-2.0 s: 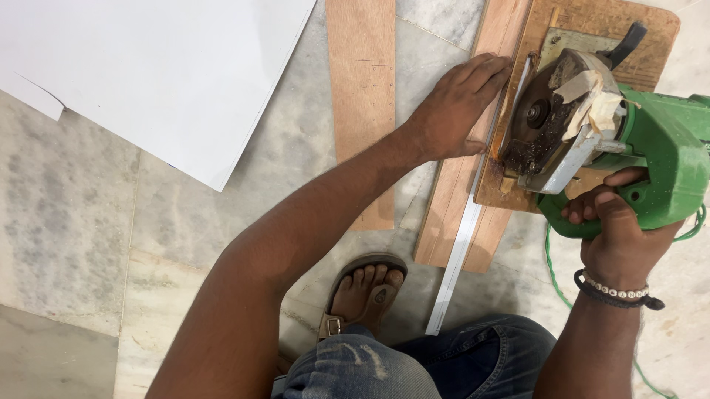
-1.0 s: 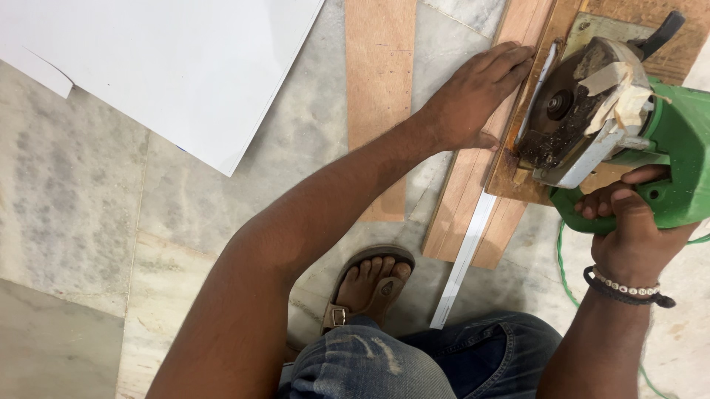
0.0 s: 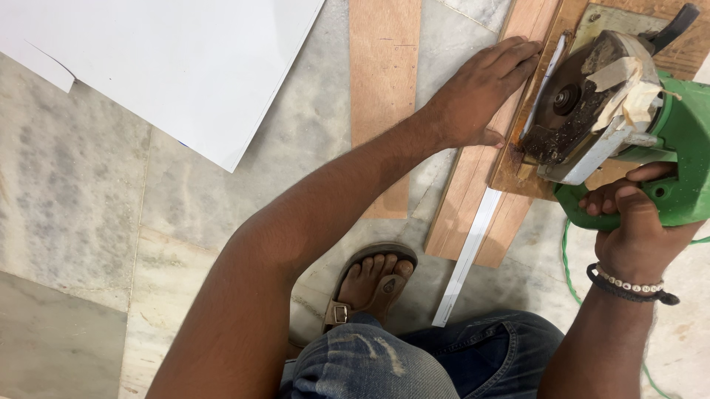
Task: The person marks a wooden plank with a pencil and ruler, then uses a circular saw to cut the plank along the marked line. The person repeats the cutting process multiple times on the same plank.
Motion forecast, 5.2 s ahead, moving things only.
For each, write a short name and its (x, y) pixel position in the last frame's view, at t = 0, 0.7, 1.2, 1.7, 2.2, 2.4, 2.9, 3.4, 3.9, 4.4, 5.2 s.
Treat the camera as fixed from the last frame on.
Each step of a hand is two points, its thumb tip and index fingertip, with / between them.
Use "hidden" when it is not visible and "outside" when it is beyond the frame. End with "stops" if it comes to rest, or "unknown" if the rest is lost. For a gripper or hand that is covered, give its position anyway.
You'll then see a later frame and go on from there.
green circular saw with wooden base: (629, 111) (628, 109) (628, 110) (628, 109) (628, 107) (627, 108) (627, 106) (627, 105) (634, 100) (653, 104) (643, 117)
long narrow white strip: (486, 205) (487, 204) (489, 203) (490, 202) (491, 201) (492, 201) (493, 200) (493, 200) (496, 196) (522, 135) (507, 156)
right hand: (625, 194)/(632, 190) (625, 194)/(631, 189) (623, 194)/(631, 189) (623, 193)/(631, 188) (624, 194)/(630, 188) (624, 193)/(630, 187) (625, 193)/(630, 187) (624, 192)/(631, 184) (648, 196)/(652, 189) outside/(708, 224) (655, 204)/(661, 200)

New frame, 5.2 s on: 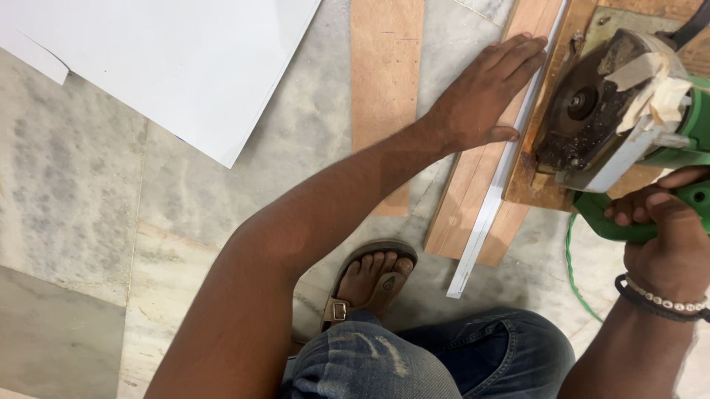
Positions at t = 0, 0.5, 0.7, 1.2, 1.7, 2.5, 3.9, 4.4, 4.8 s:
green circular saw with wooden base: (648, 116) (639, 115) (640, 116) (638, 113) (633, 110) (628, 110) stops
long narrow white strip: (509, 155) (503, 164) (502, 163) (495, 183) (488, 197) (486, 200) stops
left hand: (515, 141)/(542, 52) (512, 142)/(541, 57) (511, 144)/(541, 60) (507, 151)/(543, 57) (508, 144)/(540, 61) (503, 141)/(531, 66) (507, 140)/(534, 64) (502, 139)/(529, 66) (501, 139)/(528, 69)
right hand: (657, 205)/(664, 201) (642, 203)/(650, 195) (642, 203)/(651, 195) (634, 197)/(643, 195) (628, 194)/(635, 189) (623, 197)/(630, 192) (622, 194)/(629, 189) stops

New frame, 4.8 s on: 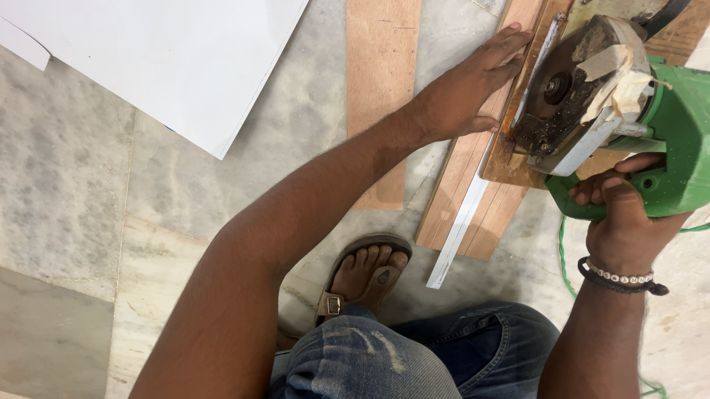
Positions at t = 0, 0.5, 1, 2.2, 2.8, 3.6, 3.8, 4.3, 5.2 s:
green circular saw with wooden base: (620, 98) (619, 98) (617, 99) (612, 100) (608, 102) stops
left hand: (496, 129)/(525, 58) (495, 129)/(522, 59) (494, 129)/(522, 60) (490, 131)/(517, 63) (489, 132)/(514, 65) (486, 134)/(510, 67) unknown
right hand: (611, 184)/(620, 178) (608, 186)/(618, 181) (606, 188)/(615, 182) (600, 187)/(610, 183) (595, 188)/(606, 183) stops

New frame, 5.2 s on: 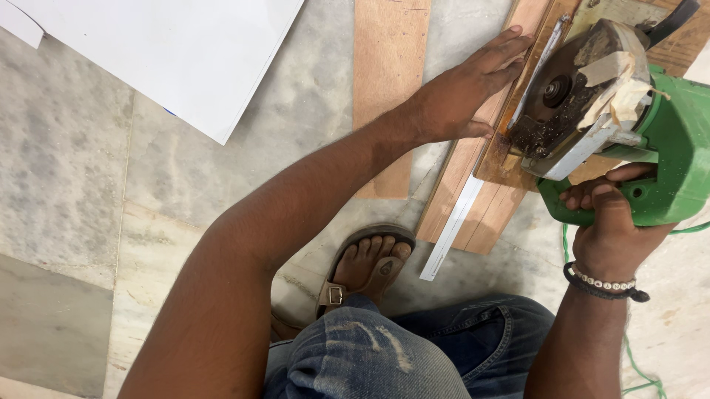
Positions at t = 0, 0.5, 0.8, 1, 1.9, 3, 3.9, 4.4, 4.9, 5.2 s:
green circular saw with wooden base: (617, 103) (611, 101) (607, 106) (605, 112) (605, 119) (653, 120) outside outside outside outside
long narrow white strip: (470, 188) (469, 188) (468, 192) (467, 195) (466, 198) (499, 135) (518, 62) (524, 49) (531, 50) (534, 65)
left hand: (492, 139)/(522, 61) (489, 140)/(523, 58) (488, 144)/(524, 55) (487, 150)/(522, 55) (485, 147)/(524, 55) (484, 154)/(527, 52) (514, 116)/(487, 76) (497, 115)/(477, 98) (479, 151)/(467, 139) (486, 168)/(468, 145)
right hand: (599, 189)/(610, 189) (600, 191)/(611, 187) (596, 196)/(607, 192) (594, 200)/(607, 195) (589, 203)/(599, 199) (673, 220)/(677, 202) outside outside/(705, 234) (704, 346)/(698, 331) (513, 225)/(519, 198)

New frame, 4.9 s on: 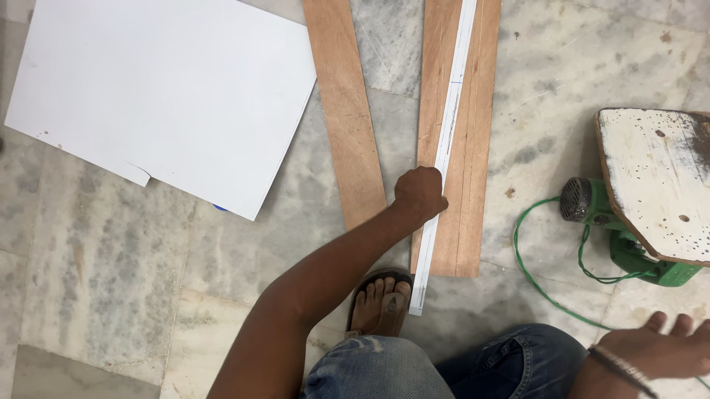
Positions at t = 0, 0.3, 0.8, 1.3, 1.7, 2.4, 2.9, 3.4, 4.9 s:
green circular saw with wooden base: (649, 197) (649, 197) (649, 197) (649, 197) (649, 197) (646, 205) (571, 165) (505, 141) (533, 192)
long narrow white strip: (448, 131) (452, 139) (454, 146) (463, 145) (454, 140) (454, 141) (466, 145) (458, 171) (460, 141)
left hand: (440, 202)/(429, 196) (447, 212)/(430, 199) (454, 229)/(439, 226) (453, 219)/(445, 214) (451, 226)/(451, 151) (445, 212)/(447, 143) (452, 197)/(449, 134) (454, 213)/(452, 130) (459, 206)/(444, 133)
right hand: (704, 329)/(702, 319) (480, 250)/(481, 229) (451, 233)/(453, 227) (475, 225)/(475, 216) (645, 325)/(624, 318) (688, 267)/(676, 249) (584, 226)/(587, 210) (633, 231)/(562, 219) (689, 285)/(631, 274)

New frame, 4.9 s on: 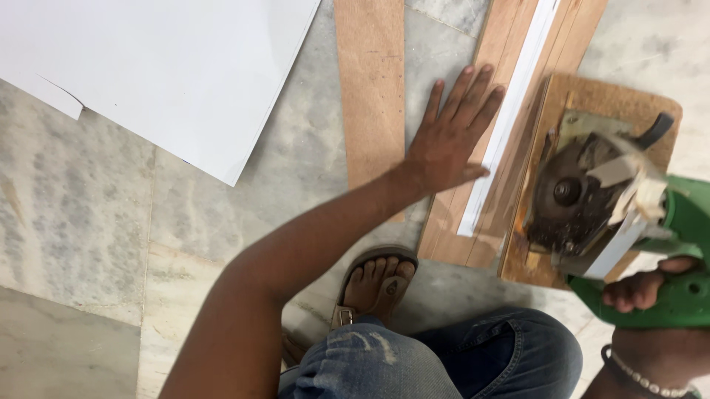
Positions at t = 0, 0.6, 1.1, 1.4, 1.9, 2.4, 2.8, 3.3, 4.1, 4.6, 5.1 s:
green circular saw with wooden base: (621, 199) (578, 206) (559, 201) (557, 200) (556, 194) (565, 198) (569, 196) (568, 195) stops
long narrow white strip: (513, 102) (509, 92) (510, 67) (510, 67) (509, 69) (513, 64) stops
left hand: (489, 180)/(497, 88) (466, 213)/(486, 138) (462, 209)/(482, 134) (461, 214)/(481, 133) (460, 219)/(481, 135) (464, 215)/(483, 135) stops
right hand: outside/(662, 284) (669, 318)/(586, 274) (640, 316)/(565, 267) (635, 314)/(565, 263) (639, 312)/(568, 264) (647, 322)/(575, 270) (657, 320)/(580, 268) (653, 323)/(581, 269) (645, 322)/(577, 263) (647, 321)/(578, 263) (645, 316)/(577, 259)

